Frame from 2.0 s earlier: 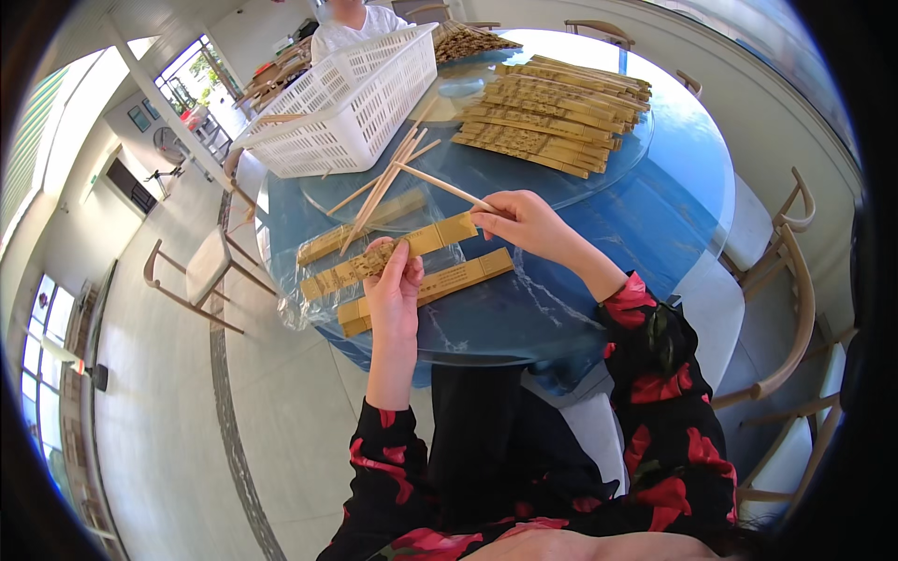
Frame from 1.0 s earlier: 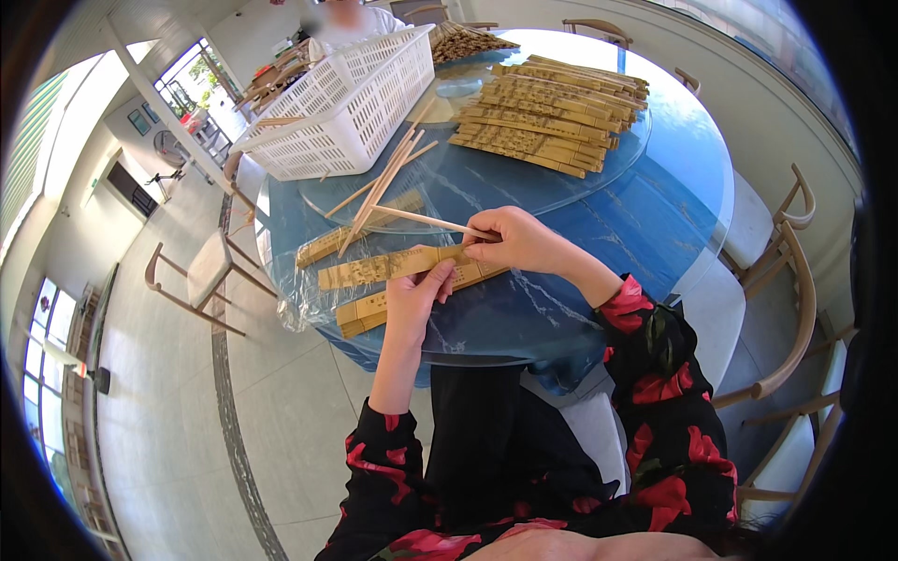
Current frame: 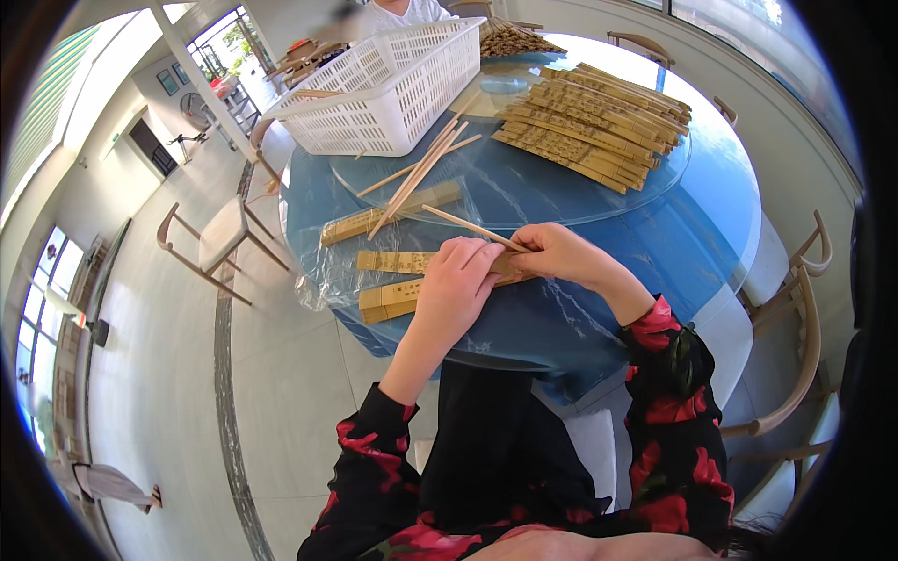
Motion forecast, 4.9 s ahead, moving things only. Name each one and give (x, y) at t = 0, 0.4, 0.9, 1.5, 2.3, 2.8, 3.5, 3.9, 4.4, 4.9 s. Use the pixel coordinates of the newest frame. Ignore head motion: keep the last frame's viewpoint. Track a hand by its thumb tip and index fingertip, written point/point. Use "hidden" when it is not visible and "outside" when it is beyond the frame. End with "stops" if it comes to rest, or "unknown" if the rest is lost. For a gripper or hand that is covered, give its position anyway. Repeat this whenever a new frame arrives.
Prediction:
printed tan paper chopstick sleeve: (438, 264) (433, 272) (424, 279) (432, 271) (426, 287) (420, 285) (411, 283) (415, 282) (404, 296) (409, 285)
wooden chopstick: (474, 229) (477, 225) (469, 223) (467, 229) (472, 227) (477, 216) (561, 203) (553, 217) (536, 237) (526, 248)
left hand: (494, 277)/(500, 246) (499, 276)/(502, 247) (495, 272)/(493, 245) (491, 269)/(492, 248) (495, 276)/(494, 252) (487, 267)/(483, 247) (471, 252)/(459, 237) (476, 258)/(469, 236) (471, 259)/(477, 231) (479, 267)/(498, 228)
right hand: (507, 261)/(507, 264) (507, 258)/(509, 261) (504, 256)/(506, 257) (501, 260)/(506, 261) (506, 254)/(507, 256) (506, 239)/(507, 243) (563, 202)/(560, 201) (550, 216)/(549, 214) (530, 236)/(532, 235) (526, 249)/(524, 249)

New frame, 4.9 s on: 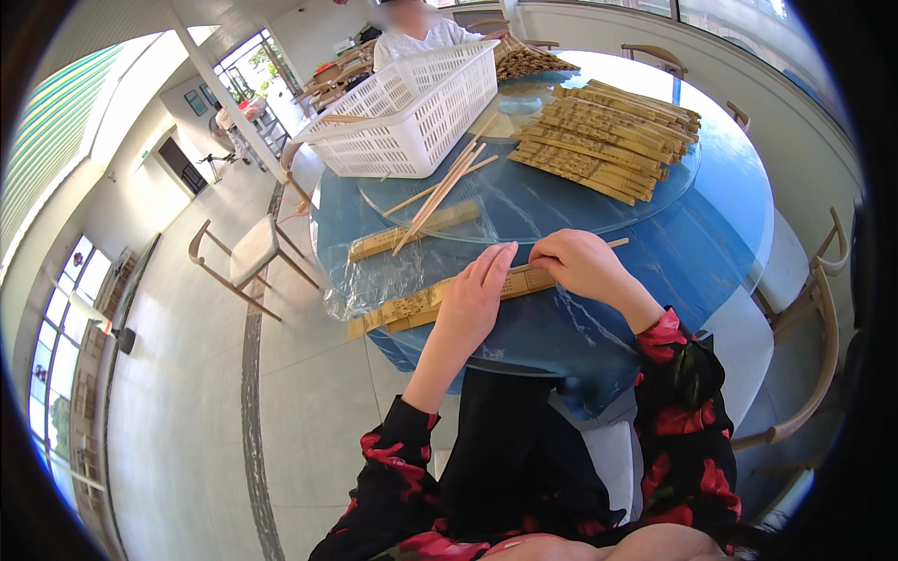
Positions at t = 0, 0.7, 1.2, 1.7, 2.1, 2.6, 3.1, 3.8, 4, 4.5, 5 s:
printed tan paper chopstick sleeve: (428, 299) (425, 293) (409, 285) (411, 272) (414, 248) (410, 252) (419, 272) (431, 271) (422, 267) (437, 266) (431, 268)
wooden chopstick: (539, 262) (540, 263) (510, 250) (492, 266) (490, 251) (477, 254) (503, 259) (518, 265) hidden hidden hidden
left hand: (494, 281)/(511, 244) (494, 274)/(491, 270) (466, 263)/(465, 261) (482, 268)/(481, 269) (444, 256)/(449, 257) (433, 261)/(441, 262) (461, 276)/(470, 272) (476, 276)/(485, 280) (466, 264)/(478, 272) (487, 254)/(496, 261) (484, 254)/(495, 268)
right hand: (539, 263)/(537, 264) (534, 262)/(532, 260) (556, 240)/(558, 238) (524, 271)/(526, 276) (521, 261)/(530, 263) (517, 254)/(514, 278) (512, 258)/(506, 267) (522, 263)/(527, 284) (536, 243)/(537, 257) (484, 187)/(477, 185) (463, 189)/(463, 190)

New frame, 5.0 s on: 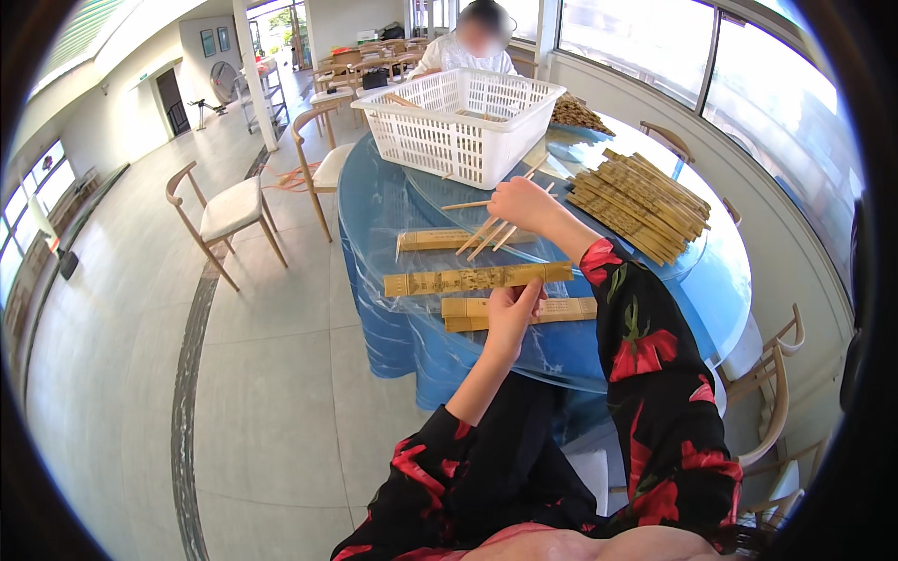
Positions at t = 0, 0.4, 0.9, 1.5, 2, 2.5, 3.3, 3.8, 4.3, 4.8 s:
printed tan paper chopstick sleeve: (478, 278) (477, 279) (466, 279) (463, 276) (461, 276) (469, 272) (425, 284) (455, 273) (449, 278) (459, 274)
wooden chopstick: (508, 213) (551, 176) (626, 256) (615, 259) (606, 279) (598, 288) (549, 267) (537, 293) (529, 280) (535, 291)
left hand: (537, 277)/(543, 292) (531, 280)/(536, 289) (492, 278)/(502, 286) (485, 275)/(495, 284) (488, 277)/(496, 280) (507, 284)/(511, 284) (450, 265)/(462, 265) (496, 274)/(498, 273) (465, 264)/(480, 269) (468, 266)/(483, 269)
right hand: (505, 211)/(504, 212) (553, 183)/(540, 168) (602, 266)/(587, 247) (587, 272)/(574, 256) (576, 282)/(560, 268) (552, 291)/(553, 267) (584, 267)/(584, 266) (555, 305)/(550, 301) (565, 286)/(560, 302) (565, 294)/(558, 312)

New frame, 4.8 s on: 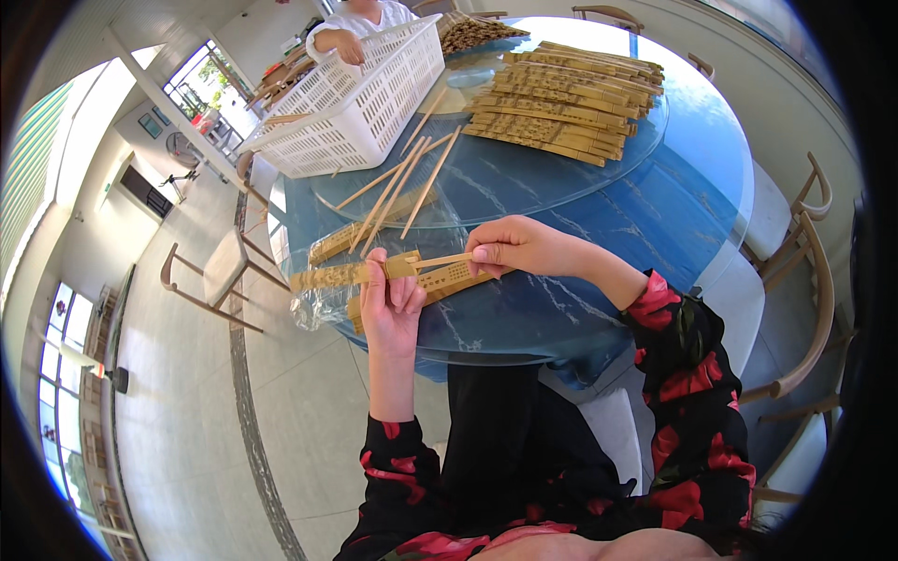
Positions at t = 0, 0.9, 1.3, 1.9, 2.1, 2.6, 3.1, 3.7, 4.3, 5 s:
printed tan paper chopstick sleeve: (355, 273) (361, 264) (380, 250) (406, 267) (409, 278) (407, 266) (395, 250) (542, 110) stops
wooden chopstick: (431, 262) (445, 240) (468, 206) hidden hidden hidden hidden hidden hidden hidden
left hand: (362, 261)/(379, 257) (282, 281)/(292, 266) (292, 282)/(301, 270) (311, 275)/(318, 279) (312, 276)/(318, 282) (312, 275)/(321, 279) (336, 258)/(360, 238) (354, 255)/(375, 241) (410, 266)/(412, 254) (450, 279)/(445, 261)
right hand: (466, 253)/(473, 272) (483, 224)/(476, 230) (500, 187)/(493, 189) (480, 254)/(448, 252) (474, 275)/(448, 273) (476, 252)/(474, 252) (472, 225)/(465, 232) (596, 108)/(593, 115) (597, 110)/(602, 99) (495, 275)/(480, 251)

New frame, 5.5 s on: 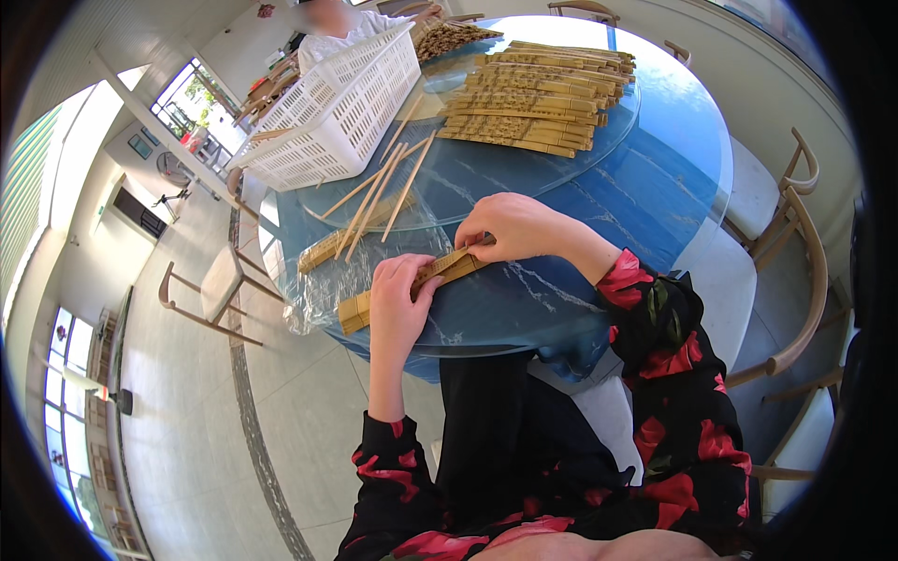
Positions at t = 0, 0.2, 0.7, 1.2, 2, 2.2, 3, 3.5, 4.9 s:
printed tan paper chopstick sleeve: (422, 273) (424, 275) (423, 275) (420, 276) (424, 279) (423, 279) (419, 277) (420, 278) (368, 298)
left hand: (434, 278)/(427, 262) (432, 276)/(428, 263) (433, 278)/(427, 263) (435, 280)/(428, 260) (462, 282)/(437, 252) (458, 280)/(435, 251) (440, 270)/(436, 263) (442, 273)/(433, 257) (412, 266)/(423, 280)
right hand: (476, 252)/(468, 249) (476, 249)/(468, 247) (481, 258)/(469, 244) (463, 240)/(452, 237) (446, 265)/(445, 264) (447, 264)/(446, 265) (442, 237)/(449, 255) (451, 268)/(447, 250) (449, 256)/(448, 265)

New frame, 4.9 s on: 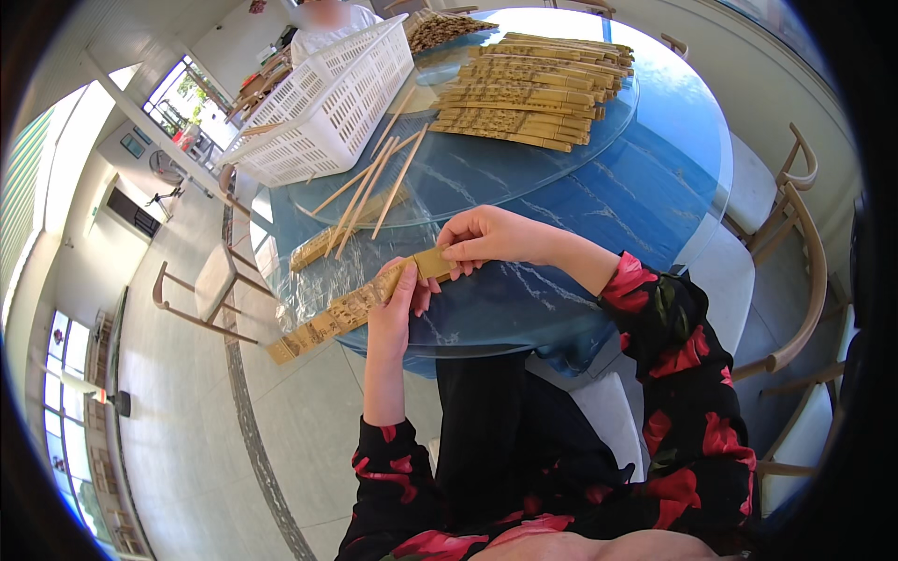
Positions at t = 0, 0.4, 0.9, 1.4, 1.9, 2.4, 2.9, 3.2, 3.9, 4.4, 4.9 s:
printed tan paper chopstick sleeve: (359, 302) (379, 284) (383, 299) (382, 274) (389, 261) (402, 264) (395, 275) (394, 285) (409, 277) (398, 285) (373, 290)
wooden chopstick: (401, 178) (401, 178) (401, 178) (401, 178) (401, 178) (401, 178) (401, 178) (401, 178) (411, 175) (392, 182) (492, 176)
left hand: (407, 263)/(418, 277) (413, 263)/(422, 279) (434, 272)/(436, 277) (456, 276)/(448, 247) (431, 272)/(436, 242) (405, 269)/(405, 230) (437, 269)/(433, 236) (443, 269)/(440, 244) (461, 268)/(458, 248) (452, 268)/(447, 247) (418, 260)/(405, 243)
right hand: (445, 253)/(444, 262) (448, 258)/(448, 267) (450, 259)/(452, 265) (455, 261)/(454, 259) (457, 252)/(455, 251) (455, 236)/(459, 233) (458, 241)/(463, 240) (457, 249)/(460, 247) (426, 186)/(418, 181) (424, 179)/(400, 173) (503, 183)/(477, 183)

